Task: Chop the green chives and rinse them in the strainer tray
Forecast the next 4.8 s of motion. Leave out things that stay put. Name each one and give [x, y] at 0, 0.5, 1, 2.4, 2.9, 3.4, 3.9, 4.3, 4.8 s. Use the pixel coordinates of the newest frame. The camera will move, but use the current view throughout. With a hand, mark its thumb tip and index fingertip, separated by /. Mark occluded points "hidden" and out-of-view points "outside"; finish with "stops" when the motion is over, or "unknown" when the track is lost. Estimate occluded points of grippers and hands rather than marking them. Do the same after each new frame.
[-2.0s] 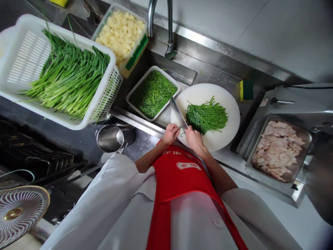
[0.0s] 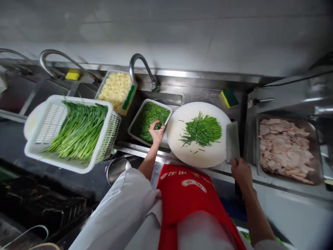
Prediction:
steel cleaver with black handle: [233, 144] [232, 145] [233, 145] [219, 160] [176, 143] [202, 147] [232, 151] [218, 132] [225, 156]
large bunch of cut chives: [203, 130] [203, 130] [203, 130] [216, 137] [170, 124] hidden hidden hidden hidden
small bunch of cut chives: hidden hidden hidden hidden [207, 123] [207, 123] [207, 123] [214, 127] [199, 135]
left hand: [162, 124]/[161, 121] [149, 119]/[146, 118] [152, 117]/[149, 117] [225, 151]/[224, 142] [177, 135]/[173, 126] [138, 119]/[140, 118] [188, 116]/[188, 110] [216, 126]/[219, 120] [199, 133]/[201, 123]
right hand: [233, 159]/[235, 162] [229, 159]/[232, 162] [231, 159]/[231, 162] [213, 162]/[211, 163] [178, 150]/[178, 149] unknown

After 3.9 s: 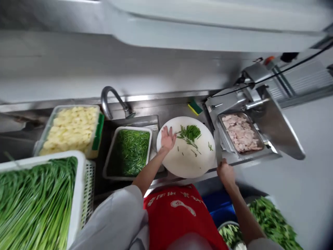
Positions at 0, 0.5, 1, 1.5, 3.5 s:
steel cleaver with black handle: [218, 149] [202, 138] [214, 155] [193, 147] hidden
small bunch of cut chives: [190, 133] [197, 135] [189, 146] [190, 144] hidden
left hand: [175, 133]/[172, 127] [199, 134]/[198, 128] [189, 145]/[186, 135] [197, 150]/[194, 141] outside
right hand: [220, 163]/[220, 163] [206, 155]/[205, 150] [217, 167]/[220, 173] [192, 162]/[194, 166] [86, 223]/[99, 198]

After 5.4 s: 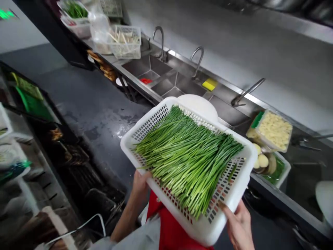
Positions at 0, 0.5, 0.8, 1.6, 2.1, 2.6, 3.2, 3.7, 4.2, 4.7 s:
large white basket of whole chives: [188, 163] [121, 130] [112, 120] [114, 41] [119, 28] hidden hidden hidden hidden hidden
left hand: [153, 177]/[150, 170] [96, 154]/[95, 153] [89, 133]/[89, 134] [92, 34]/[91, 35] [104, 15]/[103, 15] [126, 51]/[130, 59] [150, 120]/[151, 122] [179, 171]/[178, 176] [193, 216]/[192, 221] [215, 238]/[212, 240]
right hand: [222, 206]/[227, 189] [152, 147]/[164, 139] [142, 130]/[151, 129] [119, 44]/[126, 48] [112, 26]/[119, 29] [124, 85]/[129, 85] [143, 132]/[148, 133] [154, 185]/[156, 184] [179, 235]/[183, 227] outside

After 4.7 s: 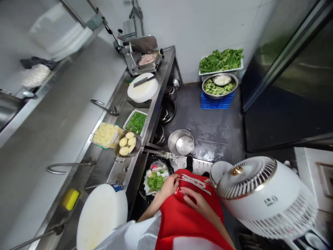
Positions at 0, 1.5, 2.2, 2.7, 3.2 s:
left hand: [177, 179]/[182, 177] [172, 109]/[171, 108] [133, 122]/[131, 126] [143, 118]/[137, 121] [139, 120]/[136, 122]

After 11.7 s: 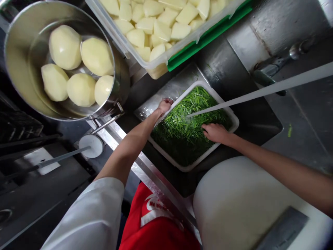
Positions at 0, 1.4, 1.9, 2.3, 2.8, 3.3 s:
left hand: [172, 100]/[174, 103] [191, 72]/[197, 71] [199, 85]/[204, 89] [170, 104]/[174, 100] [159, 117]/[162, 116] [179, 140]/[188, 129]
right hand: [204, 131]/[203, 130] [204, 71]/[207, 66] [206, 87]/[204, 90] unknown

